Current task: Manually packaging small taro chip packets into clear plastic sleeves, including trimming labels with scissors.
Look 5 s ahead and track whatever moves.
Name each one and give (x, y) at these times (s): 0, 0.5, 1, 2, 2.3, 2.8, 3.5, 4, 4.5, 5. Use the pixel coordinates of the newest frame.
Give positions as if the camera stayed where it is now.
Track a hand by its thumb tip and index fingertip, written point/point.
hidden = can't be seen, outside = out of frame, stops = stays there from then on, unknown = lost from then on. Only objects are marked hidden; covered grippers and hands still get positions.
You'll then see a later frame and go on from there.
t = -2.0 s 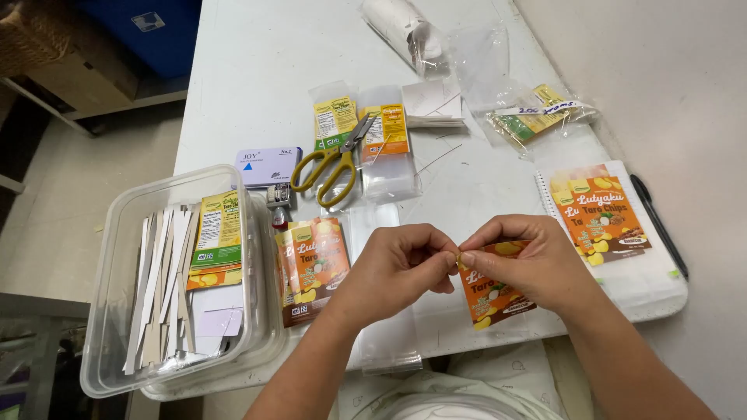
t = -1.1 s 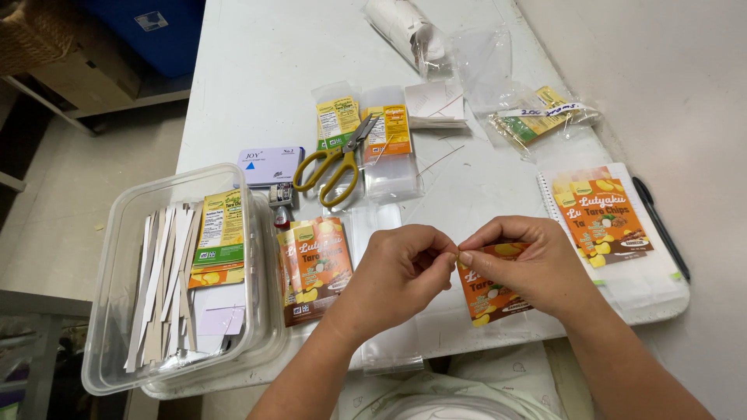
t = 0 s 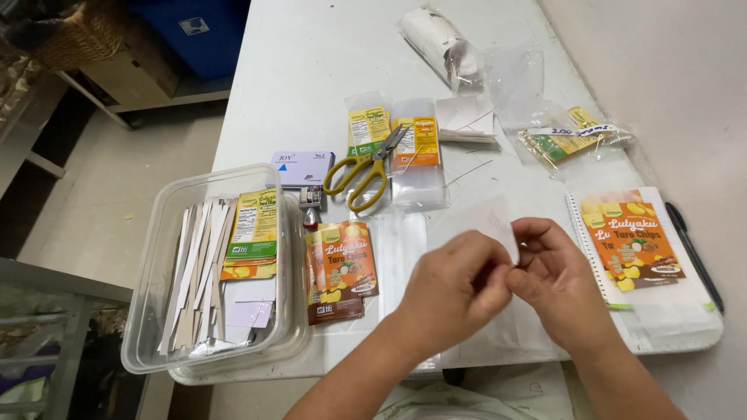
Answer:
orange taro chips label: (500, 239) (510, 233) (517, 232) (521, 277) (519, 264) (512, 254) (515, 262) stops
white label backing paper: hidden (503, 254) (506, 232) hidden hidden hidden hidden hidden hidden hidden
left hand: (502, 272)/(503, 268) (475, 253)/(481, 261) (483, 235)/(478, 248) (493, 271)/(505, 268) (495, 252)/(496, 246) (487, 258)/(492, 249) (494, 279)/(495, 257) (492, 276)/(493, 247) stops
right hand: (510, 275)/(511, 230) (523, 260)/(525, 251) (541, 269)/(541, 250) (515, 273)/(513, 259) (520, 253)/(526, 248) (522, 267)/(530, 254) (528, 279)/(530, 260) (529, 276)/(532, 254) (530, 275)/(531, 248) (531, 274)/(531, 246)

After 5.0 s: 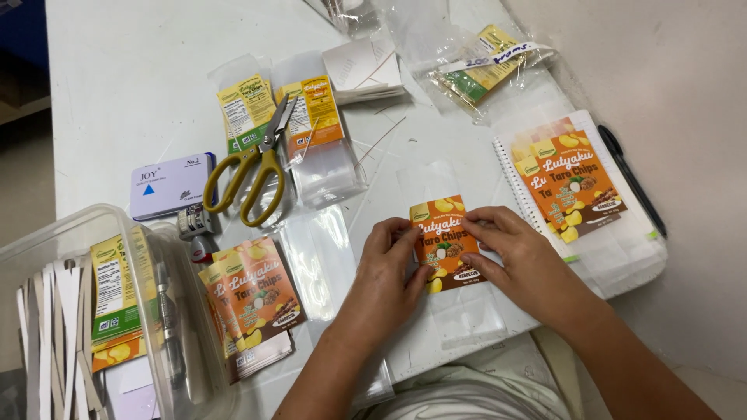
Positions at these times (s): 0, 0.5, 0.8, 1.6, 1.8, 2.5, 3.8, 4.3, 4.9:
orange taro chips label: (447, 244) (450, 244) (452, 247) (436, 225) (435, 219) (444, 242) (567, 187) (574, 187) (574, 187)
white label backing paper: hidden hidden hidden (463, 250) (465, 243) (424, 125) (357, 72) stops
clear plastic sleeve: (449, 255) (449, 255) (449, 255) (449, 255) (449, 255) (449, 256) (571, 198) (578, 196) (578, 196)
left hand: (428, 268)/(418, 230) (428, 270)/(420, 245) (426, 271)/(415, 254) (432, 260)/(434, 258) (429, 260)/(435, 254) (377, 134)/(390, 145) (294, 282)/(300, 265) (371, 419)/(344, 349) (340, 409)/(329, 398)
right hand: (467, 254)/(461, 221) (447, 238)/(448, 215) (427, 218)/(426, 218) (435, 240)/(427, 222) (432, 228)/(424, 211) (422, 301)/(419, 234) (609, 261)/(577, 238) (453, 336)/(444, 316) (386, 353)/(375, 345)

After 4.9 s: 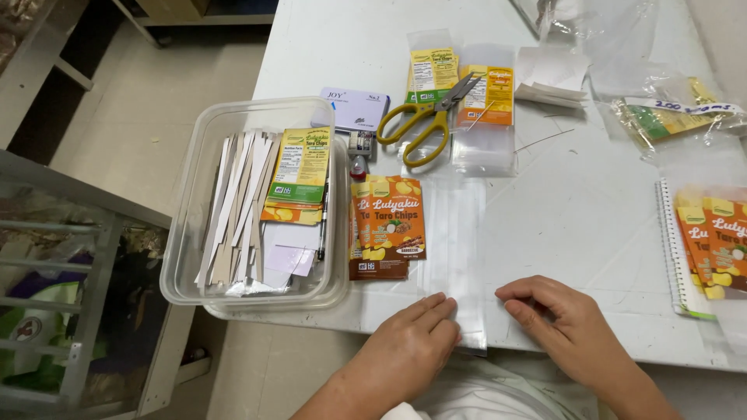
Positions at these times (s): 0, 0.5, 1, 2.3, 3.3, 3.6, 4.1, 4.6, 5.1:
orange taro chips label: (392, 218) (392, 218) (397, 221) (593, 138) (540, 188) (572, 156) (635, 123) (677, 117) (676, 121)
yellow-handled scissors: (431, 118) (431, 118) (431, 118) (436, 114) (492, 114) (471, 117) (520, 147) (551, 180) (549, 179)
clear plastic sleeve: (455, 259) (462, 258) (571, 270) stops
left hand: (457, 333)/(449, 320) (474, 344)/(465, 344) (409, 230)/(381, 187) (440, 134)/(433, 116) (536, 136)/(502, 91) (520, 131)/(493, 101) (556, 158)/(545, 136) (579, 196)/(570, 156) (566, 198)/(572, 153)
right hand: (512, 307)/(498, 299) (504, 303)/(495, 295) (569, 288)/(569, 257) (608, 107)/(588, 117) (556, 150)/(531, 154) (556, 155)/(535, 152) (587, 125)/(587, 127) (623, 119)/(632, 107) (617, 120)/(626, 109)

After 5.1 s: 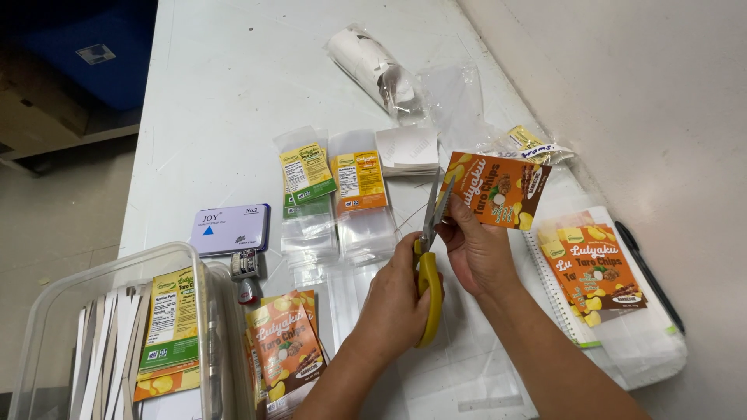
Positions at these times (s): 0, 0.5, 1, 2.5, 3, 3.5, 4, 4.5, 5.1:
orange taro chips label: (496, 190) (497, 193) (495, 194) (471, 203) (470, 202) (469, 200) (447, 205) (438, 205) (434, 208)
yellow-handled scissors: (425, 254) (422, 253) (421, 253) (411, 248) (410, 247) (407, 243) (369, 226) (369, 223) (359, 220)
left hand: (433, 283)/(427, 235) (427, 282)/(423, 239) (426, 282)/(423, 240) (419, 269)/(408, 237) (422, 271)/(412, 240) (427, 266)/(417, 243) (401, 240)/(385, 213) (402, 241)/(382, 208) (393, 236)/(369, 205)
right hand: (453, 198)/(460, 182) (450, 201)/(460, 185) (449, 202)/(461, 183) (424, 207)/(436, 181) (423, 207)/(435, 182) (429, 205)/(434, 190) (412, 216)/(405, 213) (427, 204)/(413, 201) (410, 218)/(412, 229)

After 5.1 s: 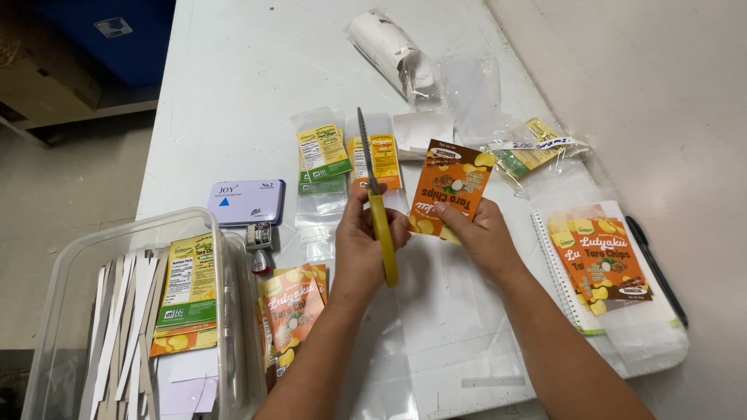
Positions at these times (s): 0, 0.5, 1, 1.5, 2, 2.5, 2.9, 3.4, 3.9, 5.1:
orange taro chips label: (452, 192) (490, 172) (509, 170) (507, 171) (507, 170) (507, 170) (507, 170) (496, 173) (487, 177) (475, 183)
yellow-handled scissors: (376, 201) (417, 223) (424, 235) (423, 233) (420, 234) (420, 234) (420, 233) (418, 232) stops
left hand: (409, 218)/(386, 187) (430, 246)/(414, 200) (427, 264)/(418, 213) (423, 264)/(416, 213) (419, 263)/(413, 215) stops
right hand: (427, 200)/(428, 212) (455, 185)/(464, 178) (473, 182)/(480, 171) (471, 184)/(479, 170) (468, 182)/(474, 171) (469, 182)/(475, 171) (470, 181)/(476, 170) (474, 173)/(472, 169) (467, 177)/(464, 171) (454, 182)/(450, 177)

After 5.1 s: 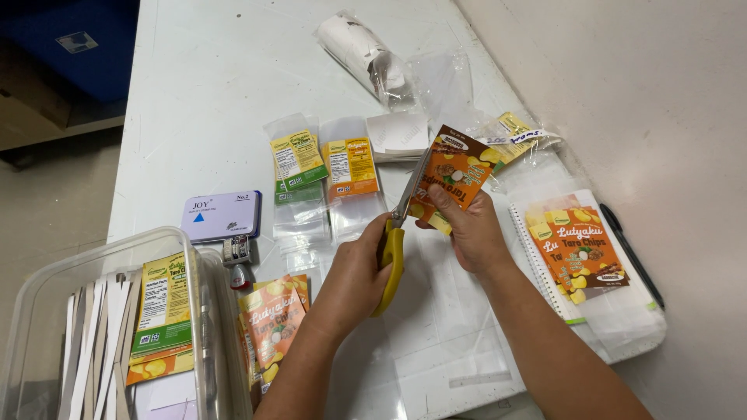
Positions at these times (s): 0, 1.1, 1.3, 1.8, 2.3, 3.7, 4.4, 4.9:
orange taro chips label: (451, 181) (441, 185) (433, 190) (432, 190) (425, 192) (437, 291) (470, 362) (473, 356)
yellow-handled scissors: (394, 230) (389, 228) (386, 226) (385, 225) (381, 223) (289, 245) stops
left hand: (400, 267)/(388, 220) (404, 267)/(385, 218) (402, 265)/(382, 215) (405, 260)/(388, 216) (398, 246)/(386, 215) (411, 289)/(423, 274) (427, 341)/(431, 346) (435, 342)/(443, 350)
right hand: (429, 181)/(425, 176) (416, 187)/(415, 182) (405, 196)/(406, 197) (400, 193)/(403, 199) (402, 196)/(402, 202) (458, 286)/(459, 233) (454, 327)/(449, 316) (455, 320)/(455, 315)

